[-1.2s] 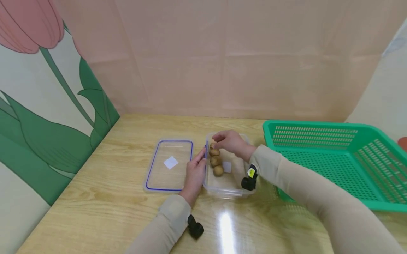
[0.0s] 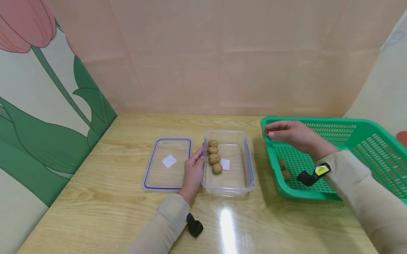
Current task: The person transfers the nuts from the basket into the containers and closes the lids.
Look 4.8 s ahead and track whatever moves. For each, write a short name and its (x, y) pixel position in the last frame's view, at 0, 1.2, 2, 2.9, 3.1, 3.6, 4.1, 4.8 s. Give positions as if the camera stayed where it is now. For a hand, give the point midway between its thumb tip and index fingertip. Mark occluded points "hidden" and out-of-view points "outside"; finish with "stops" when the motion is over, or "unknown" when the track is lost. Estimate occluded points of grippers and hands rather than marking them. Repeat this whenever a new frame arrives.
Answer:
walnut: (282, 164) (282, 164) (282, 163) (282, 149) (282, 143) (271, 134) (249, 134) (223, 145)
right hand: (275, 132) (287, 159) (284, 163) (288, 148) (288, 143) (277, 134) (256, 132) (230, 143)

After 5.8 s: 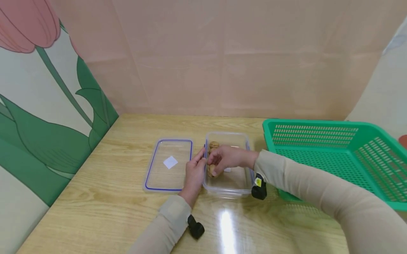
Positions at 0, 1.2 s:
right hand: (218, 170) (227, 147)

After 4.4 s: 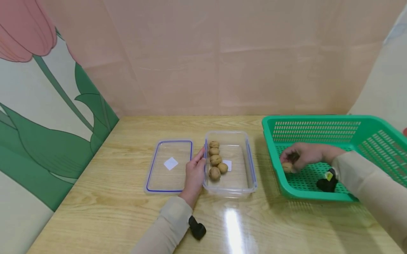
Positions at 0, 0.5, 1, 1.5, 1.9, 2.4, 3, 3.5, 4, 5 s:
walnut: (287, 167) (286, 152) (283, 138) (279, 129) (268, 127) (244, 134) (222, 148) (215, 156) (211, 163) hidden
right hand: (295, 169) (295, 154) (292, 140) (287, 130) (277, 127) (254, 133) (230, 148) (224, 157) (219, 165) (192, 143)

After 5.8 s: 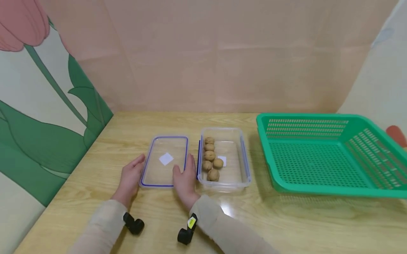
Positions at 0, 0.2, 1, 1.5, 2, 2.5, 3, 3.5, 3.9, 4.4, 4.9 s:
clear plastic lid with blue trim: (165, 161) (163, 161) (154, 161) (182, 152) (212, 147) (215, 129) (218, 128) (218, 131) (220, 133) (215, 143) (219, 155)
left hand: (149, 159) (149, 158) (136, 164) (163, 152) (193, 149) (194, 134) (193, 134) (190, 140) (193, 138) (193, 145) (201, 158)
right hand: (191, 160) (191, 160) (186, 154) (214, 148) (244, 145) (250, 137) (264, 135) (259, 137) (258, 139) (250, 145) (253, 154)

